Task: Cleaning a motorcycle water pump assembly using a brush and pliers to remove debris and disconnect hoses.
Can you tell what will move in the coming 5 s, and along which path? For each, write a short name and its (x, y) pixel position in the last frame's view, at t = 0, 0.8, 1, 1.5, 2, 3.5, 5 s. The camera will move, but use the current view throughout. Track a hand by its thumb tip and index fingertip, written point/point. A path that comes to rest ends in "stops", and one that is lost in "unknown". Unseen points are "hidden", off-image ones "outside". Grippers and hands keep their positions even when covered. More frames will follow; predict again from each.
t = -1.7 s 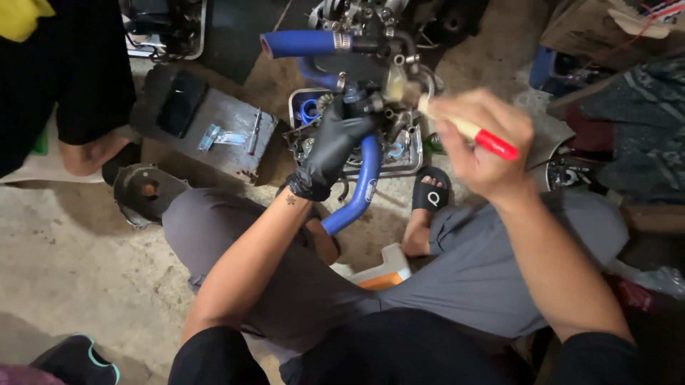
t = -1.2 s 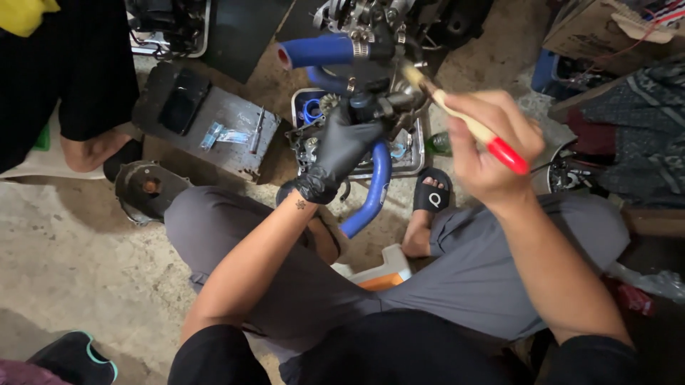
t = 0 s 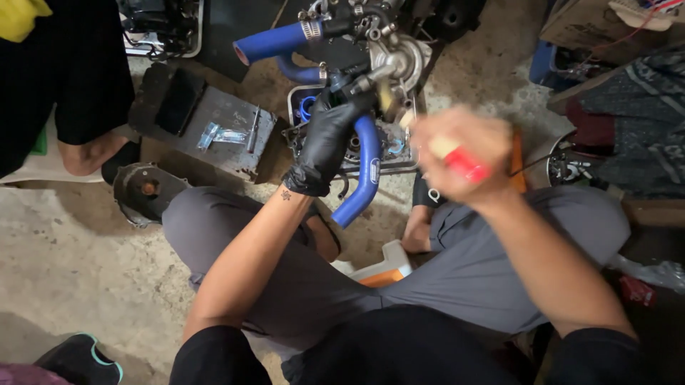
water pump assembly with blue hoses: (369, 66) (359, 66) (363, 66) (366, 65) (372, 66) (407, 98) (401, 98)
paintbrush with red-tipped handle: (437, 141) (495, 81) (502, 82) (504, 94) (511, 102) (475, 109) (432, 133)
left hand: (381, 93)/(372, 77) (359, 91)/(353, 62) (362, 94)/(359, 60) (355, 98)/(358, 71) (350, 97)/(356, 89) (387, 125)/(401, 124) (382, 103)/(386, 101)
right hand: (420, 135)/(419, 137) (487, 68)/(485, 67) (497, 64)/(480, 74) (501, 92)/(492, 77) (503, 84)/(489, 91) (440, 82)/(454, 96) (416, 104)/(431, 106)

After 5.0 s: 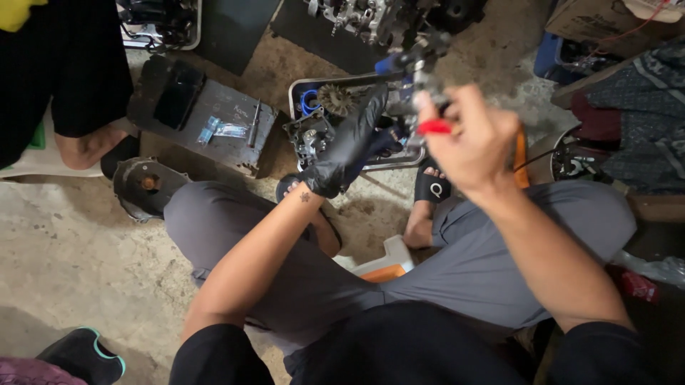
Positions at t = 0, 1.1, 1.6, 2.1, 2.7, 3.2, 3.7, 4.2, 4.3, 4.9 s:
water pump assembly with blue hoses: (407, 91) (358, 78) (302, 30) (325, 52) (316, 67) (328, 74) (339, 80) (340, 77) (338, 76) (326, 70)
paintbrush with red-tipped handle: (439, 126) (579, 2) outside (469, 15) (512, 31) (425, 45) (419, 51) (423, 55) (419, 59) (413, 90)
left hand: (387, 96)/(391, 94) (344, 57)/(350, 22) (285, 31)/outside (291, 50)/(286, 19) (295, 46)/(307, 18) (301, 57)/(331, 34) (332, 51)/(324, 15) (332, 45)/(339, 26) (328, 44)/(317, 2) (307, 53)/(328, 38)
right hand: (422, 97)/(437, 98) outside outside (421, 16)/(416, 27) (451, 20)/(467, 6) (386, 68)/(391, 84) (377, 85)/(383, 88) (379, 83)/(380, 80) (375, 83)/(376, 82) (352, 87)/(356, 60)

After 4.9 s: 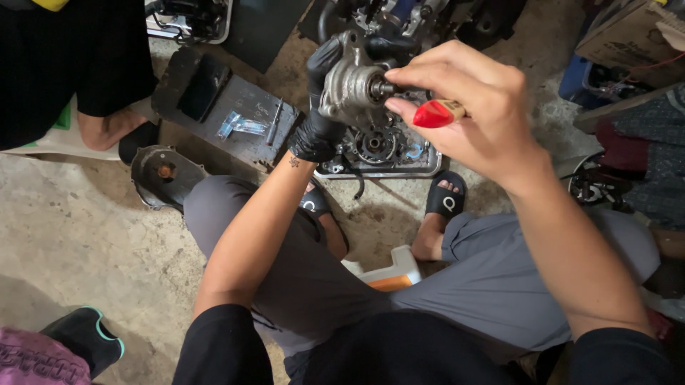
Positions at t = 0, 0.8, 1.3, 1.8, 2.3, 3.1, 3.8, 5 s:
water pump assembly with blue hoses: (359, 81) (361, 87) (368, 92) (384, 93) (390, 87) (398, 87) (396, 86) (380, 93)
paintbrush with red-tipped handle: (449, 111) (449, 121) (436, 86) (439, 87) (451, 84) (455, 95) (447, 104) (459, 83)
left hand: (339, 61)/(361, 48) (347, 67)/(357, 40) (363, 64)/(358, 26) (378, 67)/(391, 65) (380, 69)/(396, 52) (412, 84)/(407, 61) (407, 77)/(400, 66) (378, 69)/(382, 61)
right hand: (387, 102)/(395, 76) (388, 102)/(397, 89) (406, 101)/(410, 127) (409, 104)/(441, 143) (419, 102)/(458, 125) (423, 119)/(459, 140) (425, 118)/(456, 135) (421, 97)/(420, 126)

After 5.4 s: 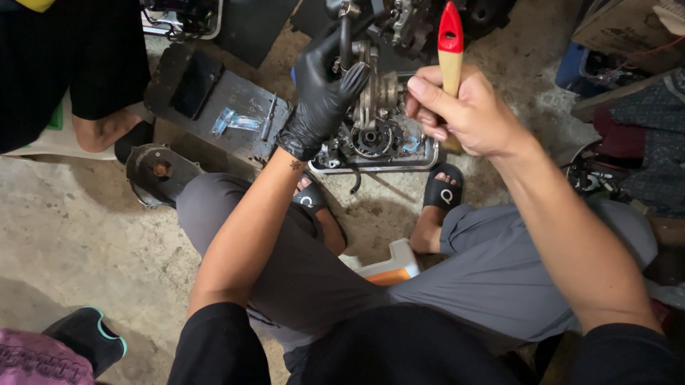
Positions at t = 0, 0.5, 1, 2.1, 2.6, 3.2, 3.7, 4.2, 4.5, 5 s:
water pump assembly with blue hoses: (372, 86) (371, 86) (383, 91) (386, 96) (385, 97) (385, 96) (384, 96) (387, 99) (386, 106) (388, 106)
paintbrush with red-tipped handle: (451, 75) (442, 86) (443, 95) (440, 104) (439, 109) (438, 108) (437, 105) (439, 105) (436, 109) (434, 112)
left hand: (369, 57)/(371, 34) (369, 59)/(375, 34) (386, 75)/(383, 36) (395, 79)/(391, 53) (388, 79)/(392, 47) (392, 74)/(394, 37) (393, 73)/(392, 52) (399, 80)/(389, 75) (399, 84)/(387, 78) (400, 86)/(400, 62)
right hand: (410, 89)/(414, 116) (410, 91)/(431, 122) (413, 116)/(449, 131) (414, 123)/(455, 126) (411, 126)/(433, 148) (410, 129)/(435, 147) (416, 122)/(449, 131) (415, 126)/(445, 133) (412, 134)/(430, 138) (412, 137)/(433, 142)

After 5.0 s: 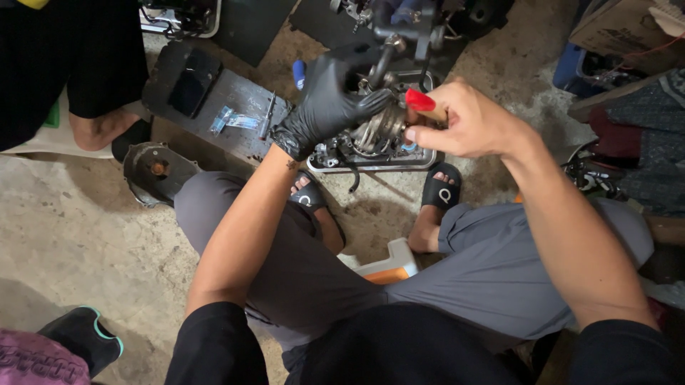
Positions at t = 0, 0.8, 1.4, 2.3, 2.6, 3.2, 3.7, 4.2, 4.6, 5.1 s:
water pump assembly with blue hoses: (387, 105) (379, 102) (353, 63) (384, 63) (391, 78) (388, 78) (375, 80) (377, 82) (384, 93) (378, 105)
paintbrush with red-tipped handle: (433, 111) (432, 114) (565, 78) (448, 154) (484, 145) (488, 135) (488, 135) (509, 96) (516, 111) (517, 99)
left hand: (400, 84)/(400, 60) (386, 74)/(381, 77) (328, 44)/(331, 16) (363, 37)/(394, 20) (385, 67)/(403, 40) (372, 48)/(399, 40) (355, 56)/(387, 47) (317, 96)/(345, 85) (315, 112)/(343, 100) (321, 116)/(348, 102)
right hand: (412, 135)/(432, 141) (408, 124)/(439, 136) (547, 58)/(500, 73) (426, 139)/(423, 125) (449, 131)/(439, 127) (457, 120)/(449, 110) (461, 117)/(451, 105) (480, 90)/(462, 90) (479, 108)/(464, 111) (496, 96)/(482, 83)

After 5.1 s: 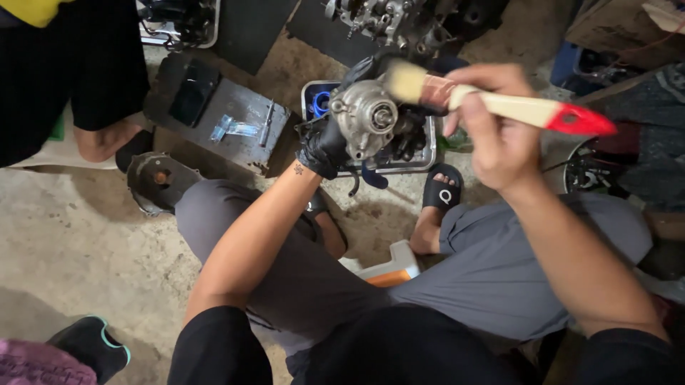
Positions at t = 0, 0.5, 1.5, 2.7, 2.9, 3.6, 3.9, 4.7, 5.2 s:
water pump assembly with blue hoses: (369, 111) (371, 112) (392, 117) (404, 102) (405, 102) (398, 95) (406, 98) stops
paintbrush with red-tipped handle: (499, 104) (531, 110) (546, 140) (563, 114) (554, 107) (565, 108) (559, 81) (532, 131) (531, 125)
left hand: (313, 124)/(340, 110) (342, 89)/(370, 74) (382, 90)/(407, 79) (424, 118)/(423, 100) (426, 122)/(421, 95) (420, 121)/(406, 111) (417, 149)/(400, 86) (418, 139)/(407, 78) (425, 139)/(404, 77)
right hand: (478, 101)/(464, 89) (498, 105)/(481, 101) (493, 125)/(480, 127) (522, 89)/(512, 87) (514, 87)/(502, 89) (541, 83)/(534, 74) (529, 71)/(525, 59) (491, 108)/(497, 114) (493, 101)/(496, 106)

